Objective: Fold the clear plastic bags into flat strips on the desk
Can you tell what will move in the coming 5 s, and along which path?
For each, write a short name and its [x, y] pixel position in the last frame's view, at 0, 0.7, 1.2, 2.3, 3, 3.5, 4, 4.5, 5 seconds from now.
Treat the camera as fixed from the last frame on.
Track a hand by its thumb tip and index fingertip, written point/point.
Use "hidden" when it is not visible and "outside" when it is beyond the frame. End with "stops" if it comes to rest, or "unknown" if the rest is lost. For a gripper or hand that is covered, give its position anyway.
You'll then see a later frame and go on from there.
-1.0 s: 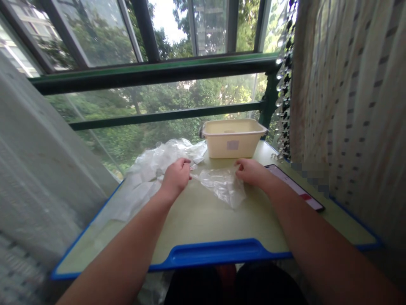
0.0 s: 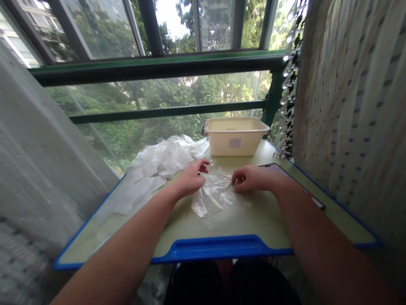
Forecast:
clear plastic bag: [217, 196] [222, 205] [221, 201] [220, 206] [220, 210] [226, 210] [226, 211] [227, 209] [219, 209]
left hand: [200, 179]/[210, 165] [205, 178]/[206, 181] [214, 185]/[210, 179] [213, 184]/[206, 181] [219, 177]/[221, 163] [216, 171]/[217, 175] [222, 173]/[219, 176] [219, 180]/[218, 181] [209, 166]/[209, 169]
right hand: [238, 192]/[234, 188] [230, 171]/[229, 172] [228, 176]/[224, 176] [232, 180]/[222, 175] [226, 172]/[225, 174] [229, 169]/[227, 170] [227, 172]/[225, 174] [229, 168]/[228, 169] [221, 183]/[219, 180]

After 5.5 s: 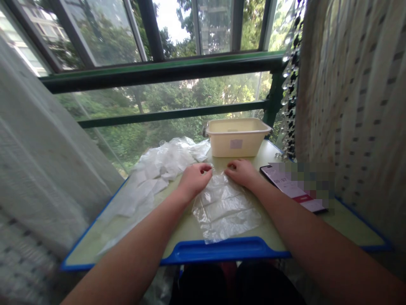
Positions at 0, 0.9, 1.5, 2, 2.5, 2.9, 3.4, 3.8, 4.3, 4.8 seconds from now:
clear plastic bag: [225, 208] [221, 206] [223, 209] [222, 213] [224, 220] [224, 218] [227, 215] [228, 214] [231, 213] [232, 217]
left hand: [212, 173]/[212, 170] [205, 174]/[208, 166] [209, 170]/[210, 154] [201, 169]/[206, 161] [202, 197]/[198, 197] [201, 218]/[195, 206] [209, 215]/[202, 195] [208, 214]/[201, 193] [206, 205]/[202, 185] [215, 214]/[224, 187]
right hand: [226, 170]/[229, 168] [235, 177]/[220, 173] [223, 168]/[222, 164] [223, 183]/[218, 182] [211, 205]/[207, 203] [212, 199]/[209, 201] [215, 195]/[212, 197] [220, 193]/[218, 196] [222, 196]/[220, 198] [225, 195]/[223, 198]

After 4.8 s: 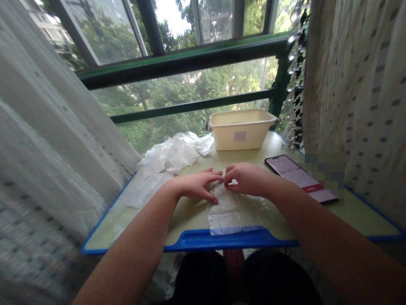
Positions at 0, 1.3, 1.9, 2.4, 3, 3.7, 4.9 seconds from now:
clear plastic bag: [236, 208] [241, 200] [241, 203] [241, 198] [246, 196] [244, 200] [244, 202]
left hand: [218, 204]/[228, 178] [220, 190]/[220, 171] [223, 181]/[222, 167] [225, 177]/[223, 173] [231, 187]/[230, 189] [238, 247]/[236, 217] [223, 227]/[223, 229]
right hand: [228, 186]/[226, 189] [232, 194]/[225, 191] [235, 191]/[229, 192] [238, 161]/[234, 163] [243, 157]/[240, 159] [278, 215]/[264, 205] [277, 195]/[266, 184]

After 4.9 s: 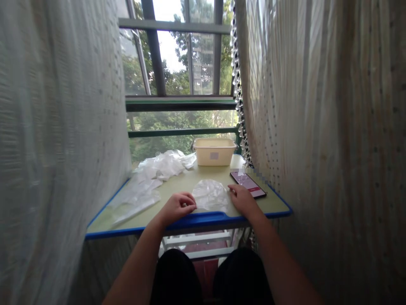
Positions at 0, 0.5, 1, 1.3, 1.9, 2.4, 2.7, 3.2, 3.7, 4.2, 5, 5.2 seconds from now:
clear plastic bag: [211, 196] [210, 197] [210, 203] [210, 206] [211, 205] stops
left hand: [196, 207]/[197, 211] [191, 194]/[198, 202] [215, 192]/[217, 181] [216, 193]/[219, 187] [216, 192]/[219, 187] [215, 189]/[214, 189] [215, 186]/[218, 185] [213, 187]/[219, 185] [210, 191]/[218, 193] [201, 174]/[206, 175] [204, 177]/[205, 175] [204, 181]/[204, 175]
right hand: [232, 192]/[227, 187] [224, 187]/[223, 183] [220, 184]/[219, 186] [219, 185]/[217, 186] [221, 186]/[216, 187] [224, 196]/[220, 187] [224, 192]/[220, 191] [224, 188]/[220, 189] [224, 189]/[219, 188] [218, 185]/[214, 185] [214, 182]/[209, 182] [213, 185]/[210, 185]

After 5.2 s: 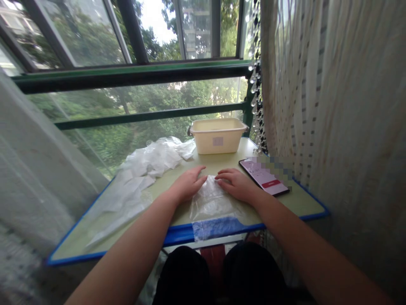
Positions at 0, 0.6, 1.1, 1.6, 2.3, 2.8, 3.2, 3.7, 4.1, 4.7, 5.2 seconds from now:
clear plastic bag: [215, 206] [215, 206] [215, 208] [219, 211] [220, 205] [220, 202] [218, 199] [214, 193] [215, 186] [221, 187] [221, 185]
left hand: [207, 176]/[206, 167] [200, 178]/[207, 170] [196, 171]/[201, 171] [203, 254]/[204, 216] [198, 217]/[199, 219] [204, 216]/[205, 206] [201, 205]/[202, 210] [200, 189]/[200, 193] [202, 181]/[200, 185] [212, 182]/[217, 184] [209, 179]/[210, 182]
right hand: [220, 181]/[215, 179] [222, 175]/[218, 176] [236, 192]/[230, 187] [251, 234]/[242, 220] [246, 204]/[244, 207] [244, 212]/[243, 206] [244, 219]/[242, 213] [228, 182]/[230, 188] [227, 177]/[227, 176] [228, 174]/[226, 175] [226, 167]/[229, 167]

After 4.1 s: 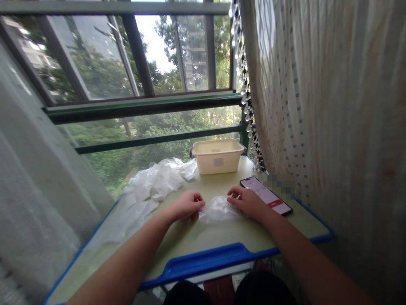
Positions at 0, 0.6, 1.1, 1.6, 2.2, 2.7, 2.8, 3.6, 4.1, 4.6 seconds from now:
left hand: [205, 205]/[203, 208] [214, 206]/[220, 207] [211, 202]/[213, 205] [207, 197]/[208, 202] [203, 197]/[203, 201] [205, 198]/[197, 216] [210, 202]/[204, 220] [210, 223]/[207, 228] [210, 223]/[206, 221] [200, 217]/[199, 205]
right hand: [229, 200]/[229, 198] [230, 196]/[227, 197] [227, 189]/[230, 188] [226, 195]/[225, 195] [220, 207]/[212, 200] stops

